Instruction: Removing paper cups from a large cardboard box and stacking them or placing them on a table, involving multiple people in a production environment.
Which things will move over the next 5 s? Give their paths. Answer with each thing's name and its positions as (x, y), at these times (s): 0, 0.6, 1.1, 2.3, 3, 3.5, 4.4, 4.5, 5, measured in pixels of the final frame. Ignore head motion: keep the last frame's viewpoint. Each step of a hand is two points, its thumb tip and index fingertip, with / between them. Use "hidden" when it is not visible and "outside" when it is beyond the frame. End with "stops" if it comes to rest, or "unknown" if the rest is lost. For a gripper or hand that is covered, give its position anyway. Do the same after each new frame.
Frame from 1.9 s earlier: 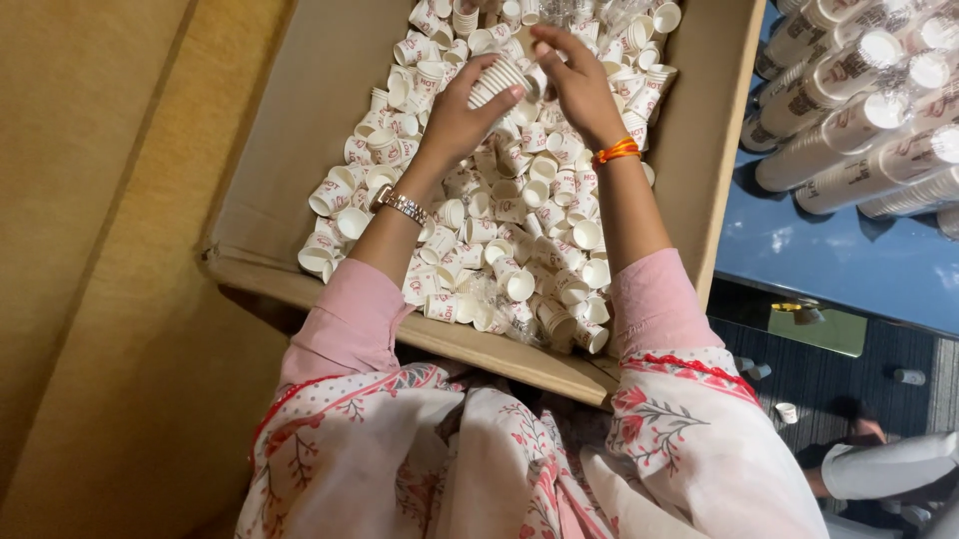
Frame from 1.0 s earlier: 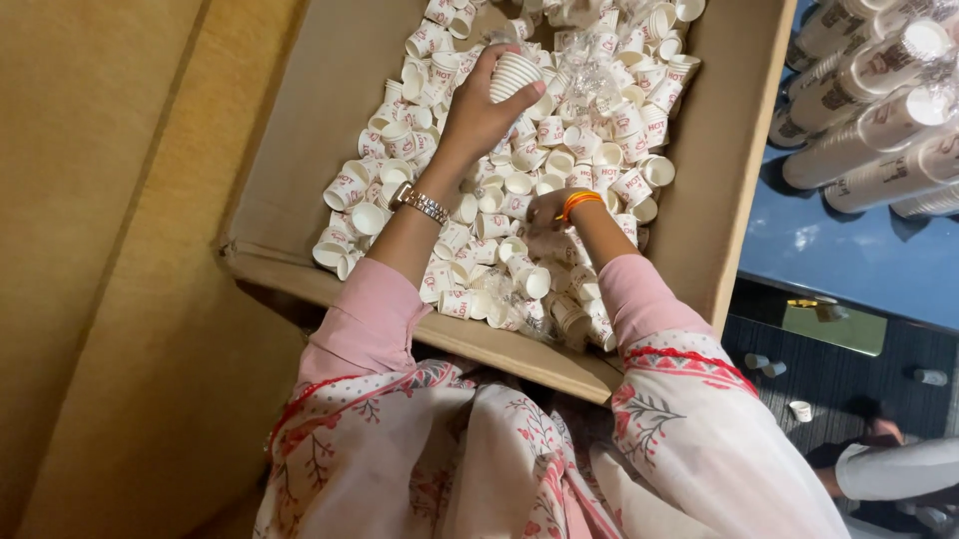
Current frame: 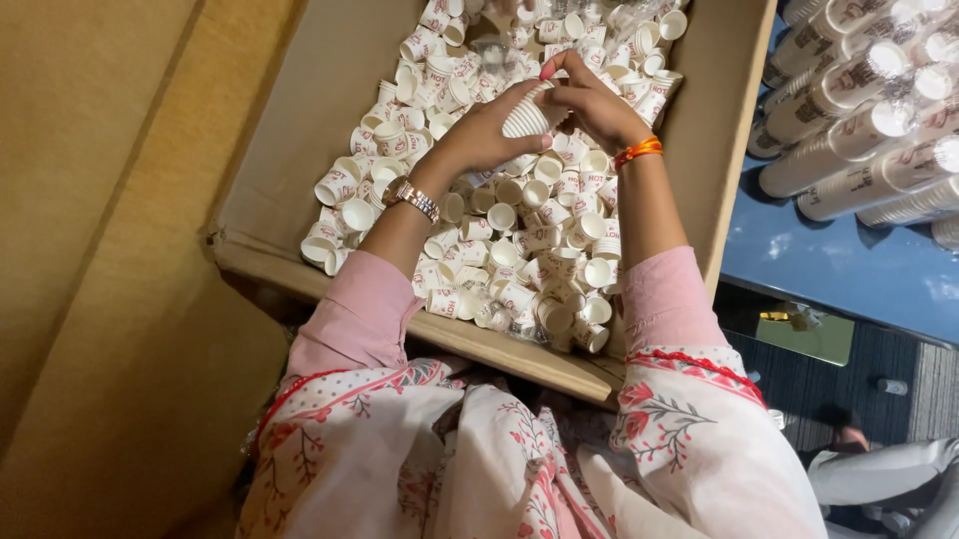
tall stack of paper cups: (527, 115) (509, 60) (510, 74) (483, 96) (498, 91) (498, 87) (530, 113) (538, 138) (602, 173)
left hand: (550, 147)/(539, 77) (535, 88)/(506, 40) (534, 101)/(505, 44) (512, 73)/(486, 29) (523, 86)/(492, 36) (522, 87)/(494, 33) (545, 114)/(543, 64) (547, 130)/(557, 86) (543, 173)/(574, 138)
right hand: (550, 93)/(545, 77) (548, 189)/(543, 172) (567, 137)/(566, 153) (537, 217)/(527, 188) (519, 246)/(516, 238) (514, 235)/(523, 218) (643, 0)/outside (600, 87)/outside (676, 145)/(677, 103)

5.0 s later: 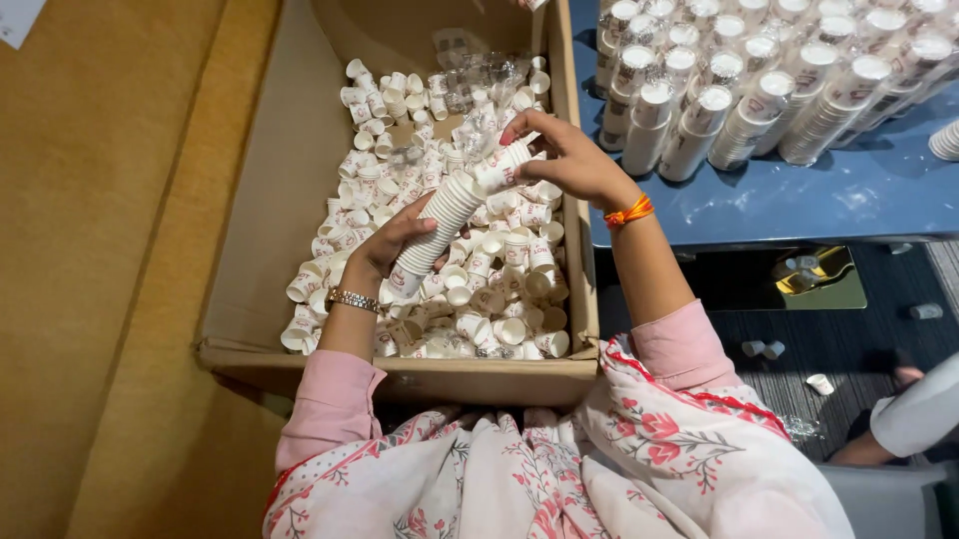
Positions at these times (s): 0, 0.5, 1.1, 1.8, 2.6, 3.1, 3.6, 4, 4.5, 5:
tall stack of paper cups: (450, 213) (540, 226) (686, 169) (692, 160) (692, 160) (692, 160) (692, 160) (692, 160) (692, 160) (666, 168)
clear plastic sleeve: hidden hidden hidden (484, 162) (490, 121) (520, 97) (750, 256) (663, 147) (693, 126) (658, 170)
left hand: (436, 229)/(461, 197) (565, 196)/(559, 165) (700, 148)/(668, 175) (468, 188)/(458, 199) (477, 161)/(476, 139) (459, 76)/(461, 75) (684, 195)/(713, 176) (665, 135)/(685, 132) (660, 90)/(657, 125) (622, 181)/(616, 190)
right hand: (517, 174)/(506, 146) (577, 221)/(559, 170) (643, 208)/(677, 182) (546, 226)/(543, 216) (534, 243)/(533, 234) (537, 177)/(535, 172) (717, 194)/(691, 165) (742, 135)/(743, 123) (701, 116)/(699, 115) (682, 190)/(673, 179)

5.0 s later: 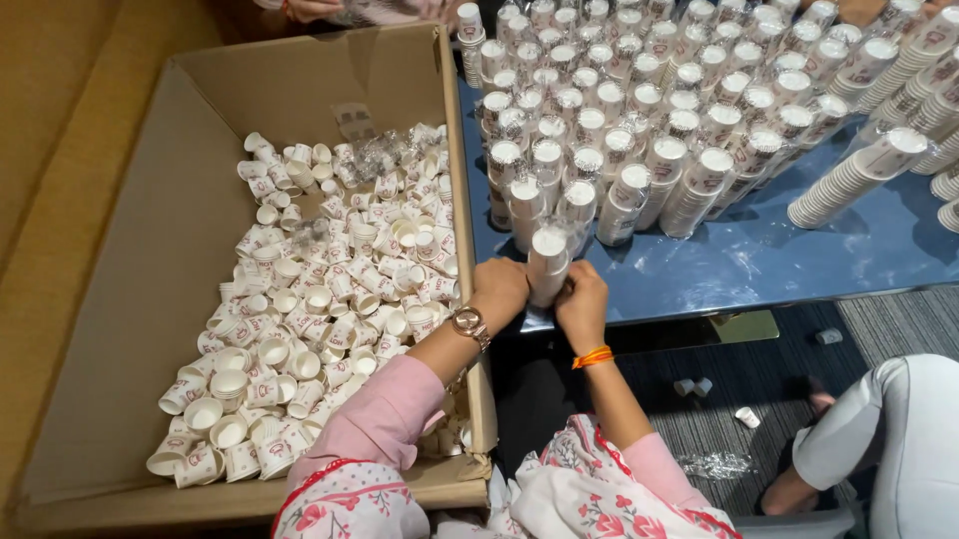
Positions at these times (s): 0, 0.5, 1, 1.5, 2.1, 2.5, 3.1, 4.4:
tall stack of paper cups: (547, 266) (605, 274) (283, 331) (366, 341) (351, 370) (347, 358) (304, 369) (611, 248)
clear plastic sleeve: (548, 258) (617, 271) (299, 319) (373, 330) (360, 363) (354, 352) (308, 366) (611, 248)
left hand: (517, 268)/(513, 275) (543, 237)/(541, 265) (308, 257)/(328, 260) (364, 296)/(353, 296) (352, 295)/(349, 295) (321, 277)/(309, 268) (325, 281)/(345, 270) (384, 336)/(379, 327)
right hand: (569, 281)/(559, 271) (573, 273)/(579, 263) (367, 247)/(349, 236) (366, 265)/(358, 259) (344, 290)/(336, 262) (328, 326)/(331, 282) (347, 355)/(314, 312) (408, 317)/(393, 307)

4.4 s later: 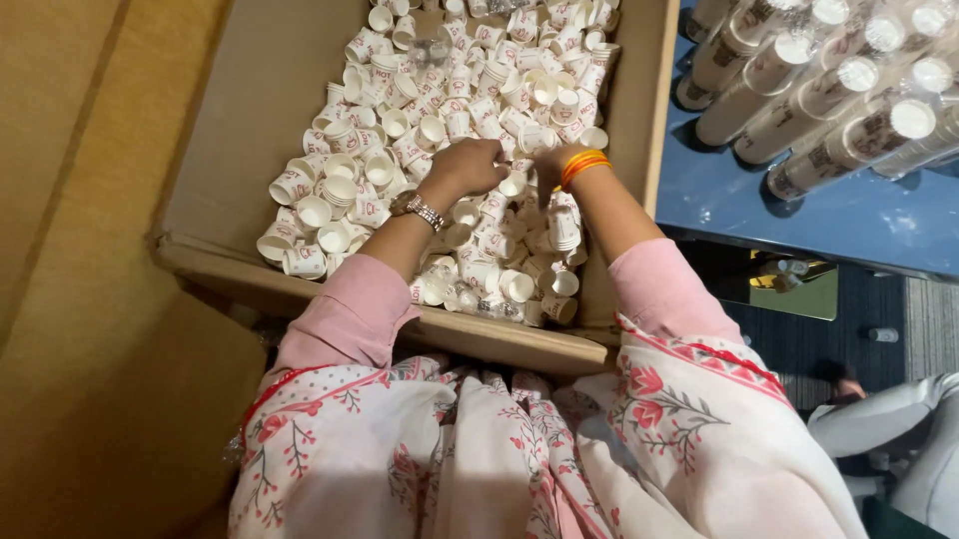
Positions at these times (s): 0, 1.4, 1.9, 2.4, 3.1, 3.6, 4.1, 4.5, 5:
stack of paper cups: hidden (509, 122) (530, 119) (544, 96) (516, 100) (510, 109) (512, 113) (506, 113) (499, 112)
left hand: (505, 172)/(497, 161) (494, 121)/(496, 90) (509, 200)/(510, 191) (544, 187)/(537, 167) (511, 89)/(498, 110) (420, 132)/(394, 117) (409, 163)/(413, 158) (494, 95)/(497, 83) (505, 94)/(505, 90)
right hand: (534, 160)/(519, 145) (496, 146)/(498, 104) (532, 133)/(532, 106) (547, 118)/(550, 88) (510, 125)/(503, 52) (505, 134)/(505, 81) (510, 142)/(510, 89) (523, 145)/(514, 87) (505, 143)/(498, 70)

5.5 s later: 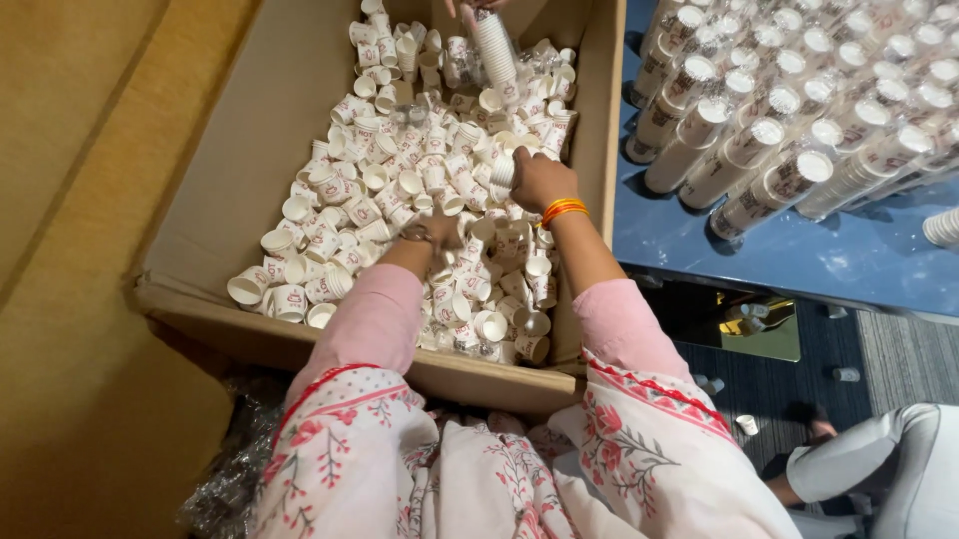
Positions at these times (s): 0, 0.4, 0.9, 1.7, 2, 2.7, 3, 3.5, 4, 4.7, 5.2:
stack of paper cups: (503, 171) (486, 175) (485, 159) (487, 151) (503, 149) (513, 137) (507, 121) (476, 133) (501, 143) (480, 162) (529, 115)
left hand: (459, 223)/(457, 197) (467, 236)/(469, 226) (430, 138)/(428, 132) (456, 140)/(464, 137) (442, 112)/(442, 99) (477, 153)/(465, 152) (465, 177)/(454, 165) (543, 140)/(539, 132) (440, 142)/(445, 136) (472, 167)/(457, 139) (488, 122)/(482, 74)
right hand: (520, 183)/(524, 158) (500, 197)/(506, 168) (505, 172)/(505, 147) (486, 185)/(493, 132) (505, 175)/(517, 139) (515, 172)/(536, 115) (509, 152)/(537, 99) (490, 164)/(505, 102) (501, 169)/(522, 132) (493, 189)/(497, 146) (544, 137)/(549, 108)

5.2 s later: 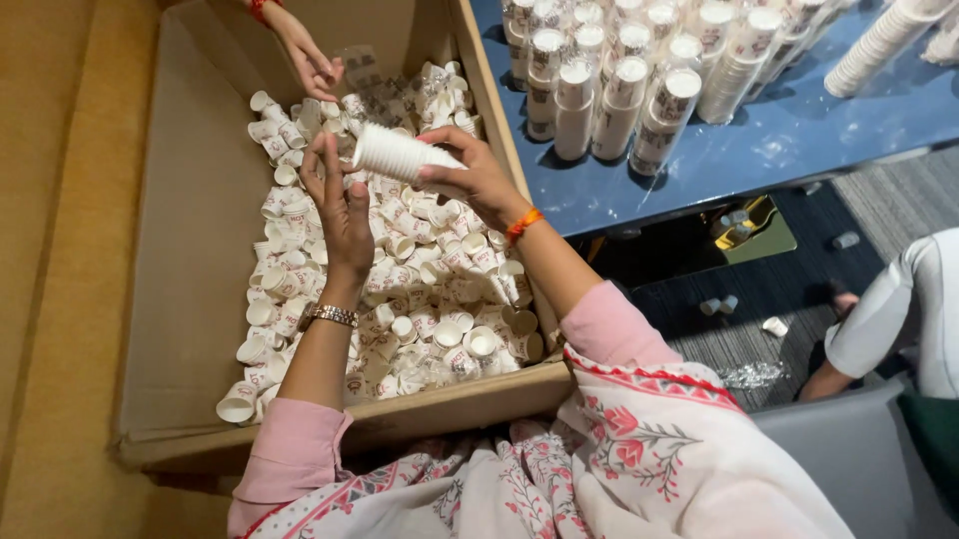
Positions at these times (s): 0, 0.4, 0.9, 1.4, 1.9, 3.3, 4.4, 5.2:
stack of paper cups: (405, 156) (594, 180) (581, 179) (581, 179) (581, 179) (581, 179) (582, 183) (591, 177)
short stack of paper cups: hidden hidden hidden hidden hidden (522, 209) (580, 150) (604, 150)
left hand: (369, 179)/(344, 139) (311, 181)/(275, 159) (335, 178)/(297, 160) (333, 166)/(282, 151) (328, 165)/(288, 151) (500, 190)/(526, 217) (583, 204)/(559, 123) (355, 252)/(340, 232)
right hand: (423, 173)/(419, 142) (604, 165)/(619, 135) (530, 138)/(550, 104) (425, 257)/(414, 255) (416, 269)/(408, 264) (511, 250)/(504, 188) (579, 185)/(567, 132) (376, 237)/(365, 230)

